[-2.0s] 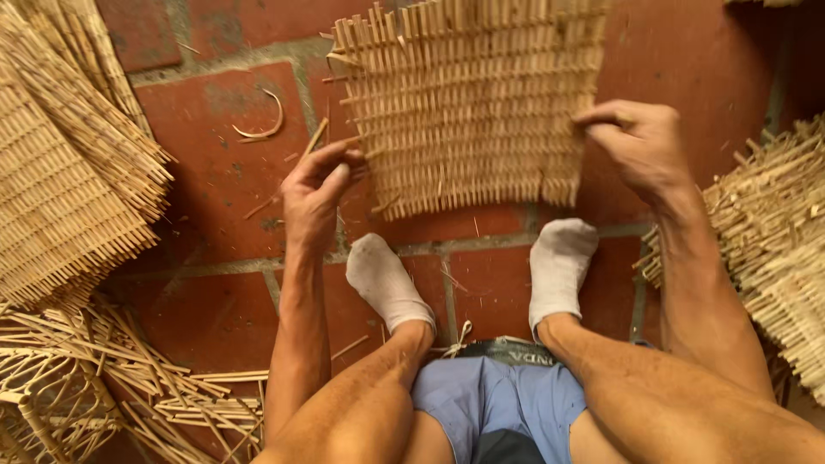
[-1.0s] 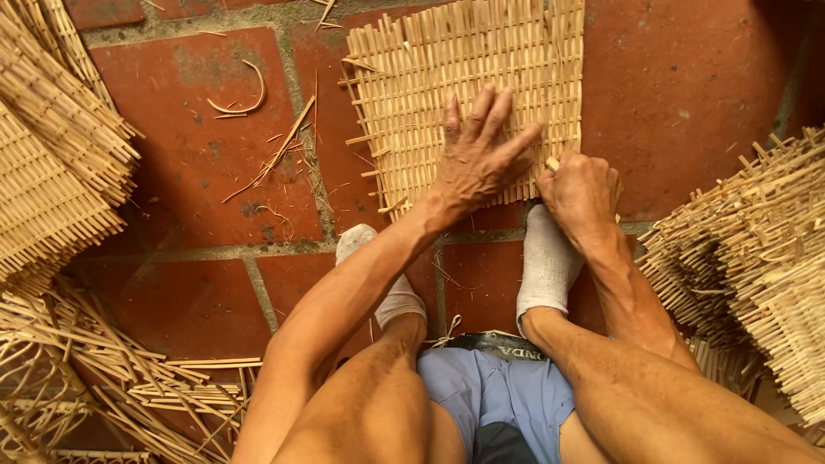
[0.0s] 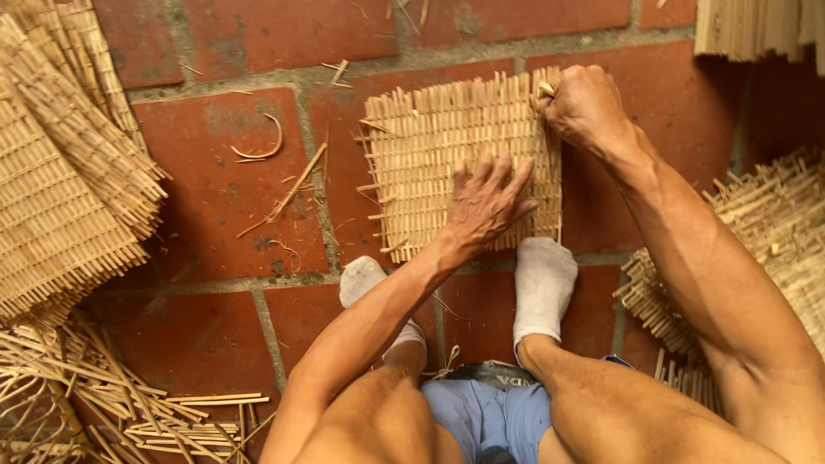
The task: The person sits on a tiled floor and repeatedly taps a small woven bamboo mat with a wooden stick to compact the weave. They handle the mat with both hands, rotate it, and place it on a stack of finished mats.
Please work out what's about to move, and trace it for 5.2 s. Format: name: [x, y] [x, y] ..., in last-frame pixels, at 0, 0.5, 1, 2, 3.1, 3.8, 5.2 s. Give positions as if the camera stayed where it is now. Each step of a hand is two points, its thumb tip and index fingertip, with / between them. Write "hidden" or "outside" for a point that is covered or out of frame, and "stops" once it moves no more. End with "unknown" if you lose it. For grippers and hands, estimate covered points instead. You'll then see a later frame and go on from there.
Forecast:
woven bamboo mat: [464, 165] [468, 165] [473, 160] [488, 156] [478, 156] [469, 161] [468, 166]
flat wooden stick: [547, 89] [563, 59] [536, 72] [433, 109] [455, 259] [509, 93] [487, 49]
left hand: [535, 204]/[528, 159] [539, 188]/[547, 149] [488, 162]/[516, 136] [442, 159]/[432, 123] [449, 173]/[438, 127] [443, 164]/[441, 134] [506, 224]/[491, 159]
right hand: [541, 94]/[555, 114] [542, 86]/[551, 98] [547, 52]/[543, 32] [438, 100]/[447, 118] [452, 244]/[459, 247] [500, 61]/[508, 93] [482, 22]/[499, 52]

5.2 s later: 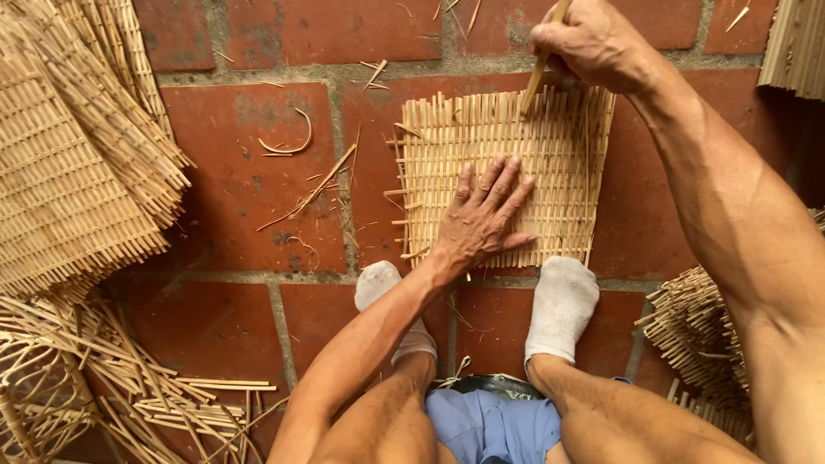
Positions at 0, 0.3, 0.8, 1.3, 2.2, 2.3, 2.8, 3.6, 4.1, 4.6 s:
flat wooden stick: [541, 62] [535, 58] [631, 56] [604, 69] [449, 66] [452, 64] [604, 168] [515, 292] [498, 290] [498, 296]
left hand: [538, 243]/[530, 175] [535, 242]/[529, 175] [548, 247]/[545, 176] [547, 248]/[544, 177] [516, 224]/[496, 158] [517, 223]/[497, 157] [512, 227]/[501, 168] [510, 209]/[515, 164] stops
right hand: [540, 32]/[554, 66] [527, 27]/[534, 57] [641, 18]/[642, 46] [605, 45]/[613, 71] [443, 33]/[460, 58] [446, 33]/[459, 59] [649, 187]/[627, 191] [517, 313]/[521, 302] [494, 305]/[496, 311] [493, 312]/[496, 318]

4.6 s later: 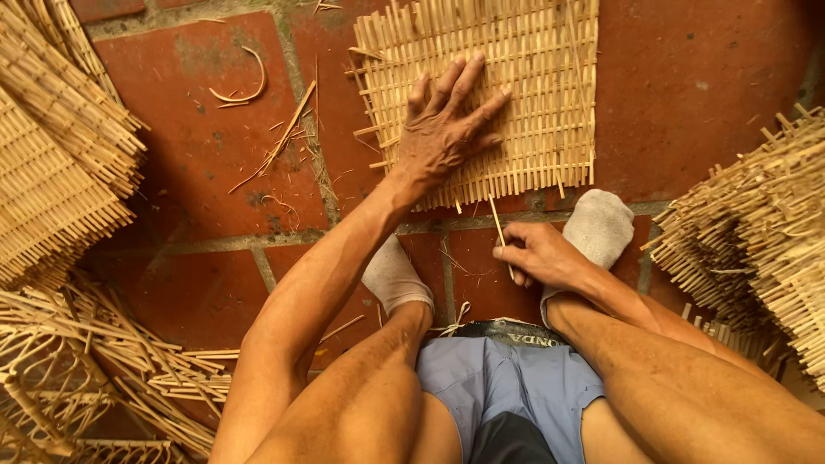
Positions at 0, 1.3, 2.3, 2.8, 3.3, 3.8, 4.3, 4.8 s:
flat wooden stick: [500, 232] [568, 211] [453, 236] [438, 235] [429, 227] [456, 239] [557, 172] [580, 75]
left hand: [501, 141]/[505, 85] [498, 141]/[509, 82] [460, 145]/[471, 86] [459, 149]/[470, 88] [459, 151]/[469, 89] [456, 147]/[466, 86] [415, 126]/[389, 83] [364, 147]/[352, 129]
right hand: [496, 249]/[499, 257] [556, 238]/[558, 244] [449, 247]/[459, 256] [432, 245]/[441, 256] [423, 233]/[432, 248] [450, 246]/[455, 258] [561, 183]/[550, 178] [559, 106]/[562, 106]

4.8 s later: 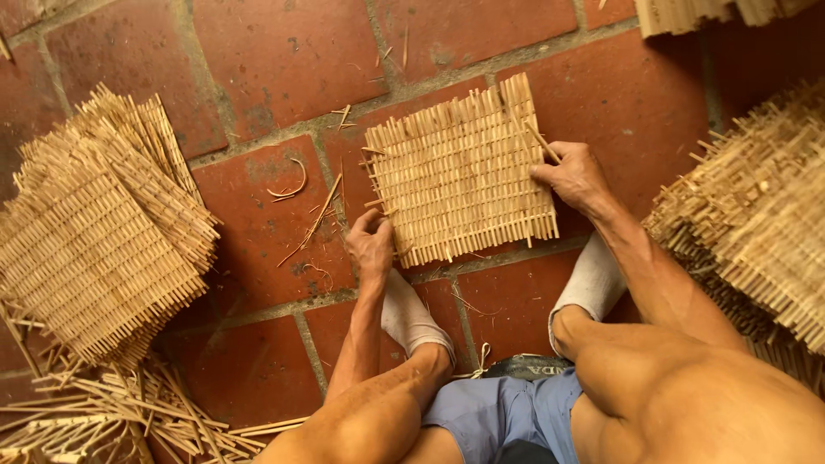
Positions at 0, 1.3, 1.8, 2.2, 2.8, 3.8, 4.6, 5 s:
woven bamboo mat: [462, 170] [95, 231] [131, 224] [139, 222] [66, 228] [122, 255] stops
flat wooden stick: [543, 143] hidden hidden hidden [507, 159] [597, 116] [553, 171] [548, 134]
left hand: [384, 223]/[375, 212] [230, 237]/[226, 233] [63, 297]/[38, 296] [66, 287]/[50, 280] outside [353, 239]/[354, 218] [410, 221]/[386, 197] [438, 221]/[414, 195]
right hand: [533, 167]/[536, 167] [657, 237]/[661, 220] unknown

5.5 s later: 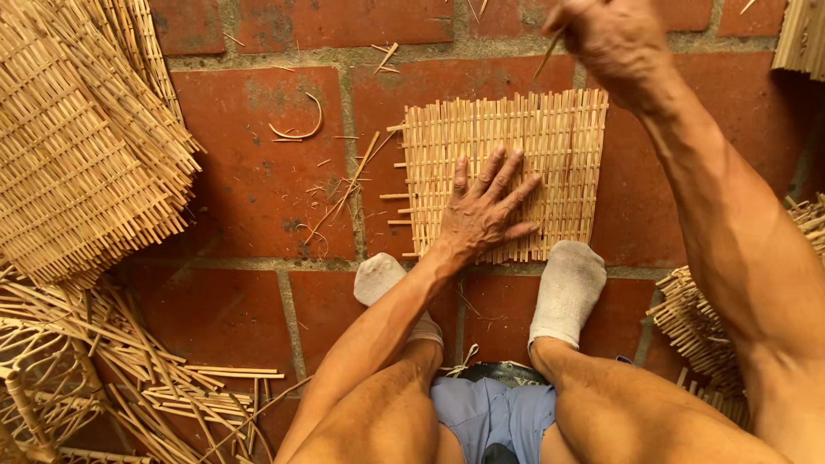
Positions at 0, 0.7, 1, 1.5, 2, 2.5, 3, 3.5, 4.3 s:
flat wooden stick: [550, 49] [501, 65] [506, 66] [587, 53] [538, 44] [451, 70] [586, 71] [548, 156] [600, 94]
left hand: [538, 229]/[538, 173] [539, 237]/[531, 177] [535, 234]/[528, 177] [541, 233]/[537, 175] [534, 226]/[529, 166] [528, 225]/[523, 165] [521, 220]/[500, 153] [517, 215]/[498, 155] [512, 212]/[514, 164]
right hand: [563, 12]/[556, 43] [498, 61]/[506, 75] [505, 55]/[518, 73] [587, 37]/[599, 67] outside/[545, 28] [451, 49]/[463, 69] [576, 71]/[577, 91] [528, 154]/[551, 152] [576, 87]/[556, 108]

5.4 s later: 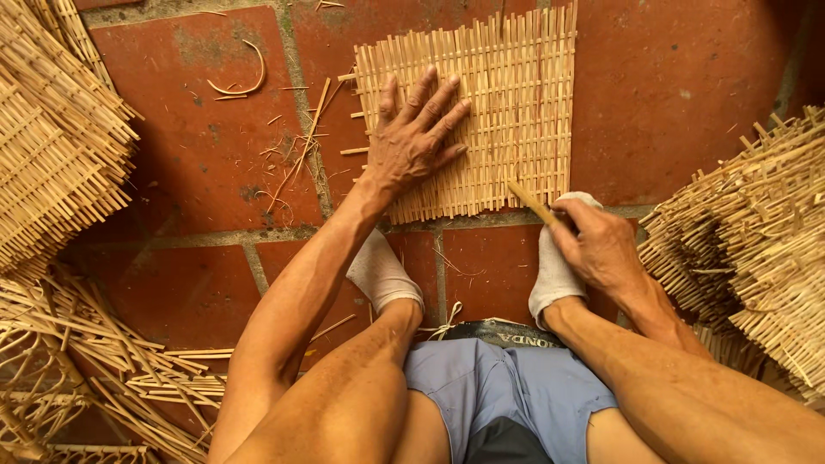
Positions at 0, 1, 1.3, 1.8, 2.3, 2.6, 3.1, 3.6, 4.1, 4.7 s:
flat wooden stick: [535, 206] [500, 183] [495, 234] [593, 178] [487, 243] [485, 241] [483, 238] [438, 248] [434, 244] [424, 251]
left hand: [468, 149]/[466, 96] [489, 147]/[499, 108] [491, 155]/[498, 114] [514, 218]/[498, 121] [470, 146]/[468, 81] [470, 156]/[472, 88] [471, 161]/[474, 90] [464, 160]/[474, 87] stops
right hand: [554, 220]/[558, 206] [509, 194]/[517, 194] [516, 232]/[516, 223] [569, 201]/[555, 197] [485, 246]/[485, 255] [478, 244]/[481, 256] [473, 238]/[476, 246] [431, 255]/[440, 262] [423, 244]/[433, 255] [414, 254]/[426, 263]

